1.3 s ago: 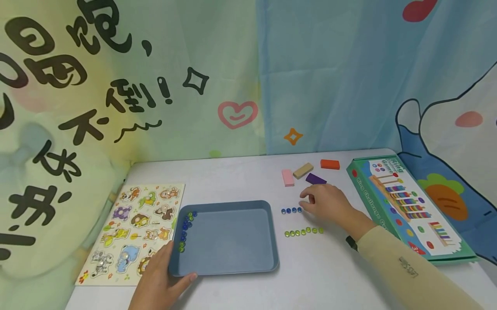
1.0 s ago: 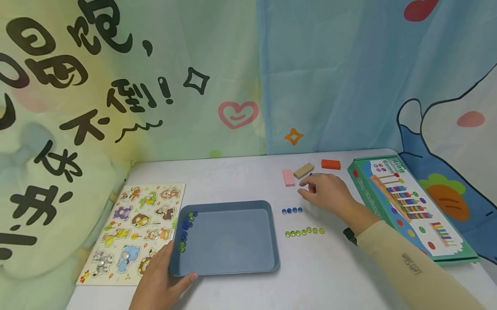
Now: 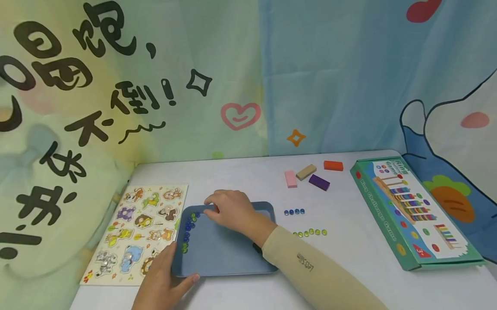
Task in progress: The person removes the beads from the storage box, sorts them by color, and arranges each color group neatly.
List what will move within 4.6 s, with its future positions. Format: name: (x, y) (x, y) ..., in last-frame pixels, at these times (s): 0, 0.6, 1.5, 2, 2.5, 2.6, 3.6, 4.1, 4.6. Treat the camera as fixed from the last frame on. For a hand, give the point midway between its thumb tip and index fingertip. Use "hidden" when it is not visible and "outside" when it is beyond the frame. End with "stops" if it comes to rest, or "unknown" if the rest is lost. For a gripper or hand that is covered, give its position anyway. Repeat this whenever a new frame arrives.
blue glass bead: (198, 214) (196, 218) (194, 224) (203, 222) (232, 202) (239, 200) (305, 204) (308, 208) (308, 210)
right hand: (213, 207) (197, 222) (206, 227) (210, 221) (238, 202) (244, 200) (309, 203) (311, 208) (310, 211)

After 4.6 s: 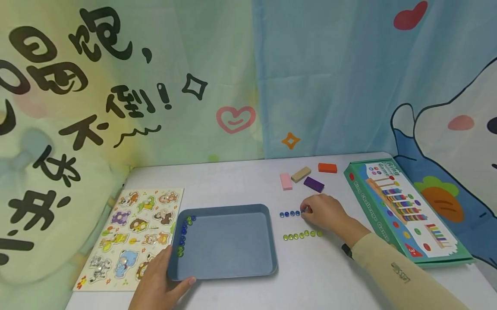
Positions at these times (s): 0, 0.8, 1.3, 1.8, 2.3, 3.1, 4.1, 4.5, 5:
green glass bead: (190, 222) (190, 222) (190, 222) (190, 222) (190, 223) (189, 224) (205, 209) (230, 202) (277, 194)
right hand: (305, 212) (299, 196) (248, 197) (207, 209) (195, 219) (198, 223) (211, 211) (238, 202) (283, 195)

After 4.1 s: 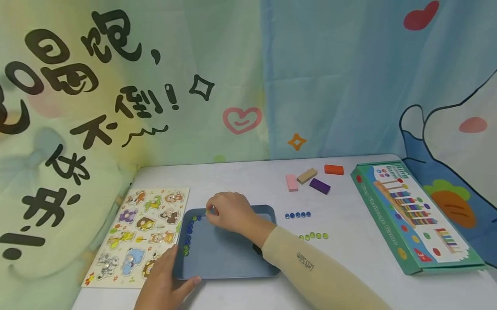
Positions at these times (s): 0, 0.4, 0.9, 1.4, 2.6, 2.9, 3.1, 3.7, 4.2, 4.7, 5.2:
green glass bead: (210, 209) (235, 203) (283, 195) (316, 210) (332, 235) stops
right hand: (216, 211) (243, 202) (289, 197) (321, 212) (335, 235) (337, 224) (328, 220) (252, 212) (215, 211) (206, 216) (205, 218)

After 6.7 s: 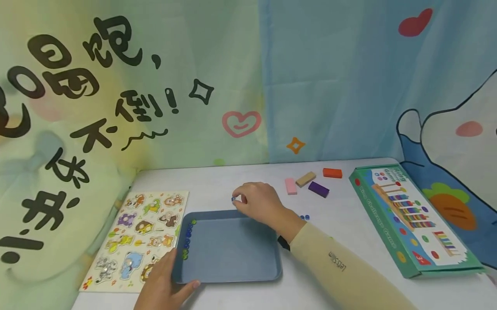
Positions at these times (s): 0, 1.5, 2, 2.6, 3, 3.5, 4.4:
blue glass bead: (234, 199) (313, 213) stops
right hand: (240, 200) (317, 214) (316, 217) (313, 202) (274, 199) (210, 216) (195, 233)

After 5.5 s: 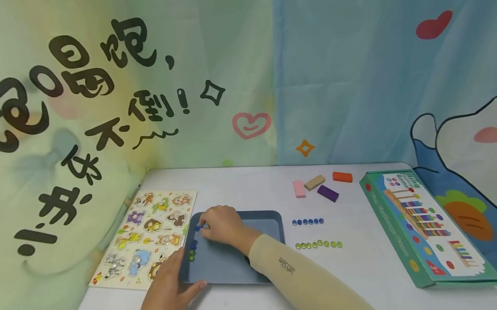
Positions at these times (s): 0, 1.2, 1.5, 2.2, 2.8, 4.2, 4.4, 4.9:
blue glass bead: (199, 226) (298, 195) (314, 202) (327, 218) stops
right hand: (210, 225) (306, 196) (320, 203) (332, 218) (331, 220) (265, 204) (247, 206) (217, 216)

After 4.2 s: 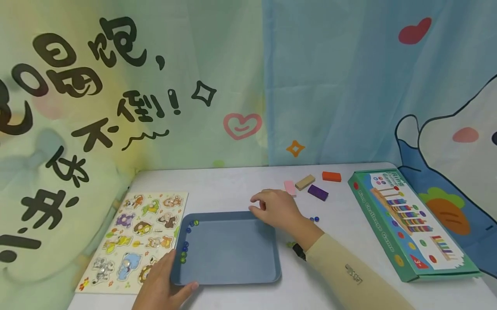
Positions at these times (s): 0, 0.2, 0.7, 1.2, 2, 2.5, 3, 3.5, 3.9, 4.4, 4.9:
green glass bead: (196, 223) (196, 223) (196, 223) (197, 224) (197, 224) (204, 221) (244, 210) (284, 209) (313, 215) (332, 232) (335, 240)
right hand: (257, 204) (239, 206) (209, 217) (201, 223) (209, 223) (212, 219) (250, 210) (288, 209) (317, 216) (333, 232) (337, 239)

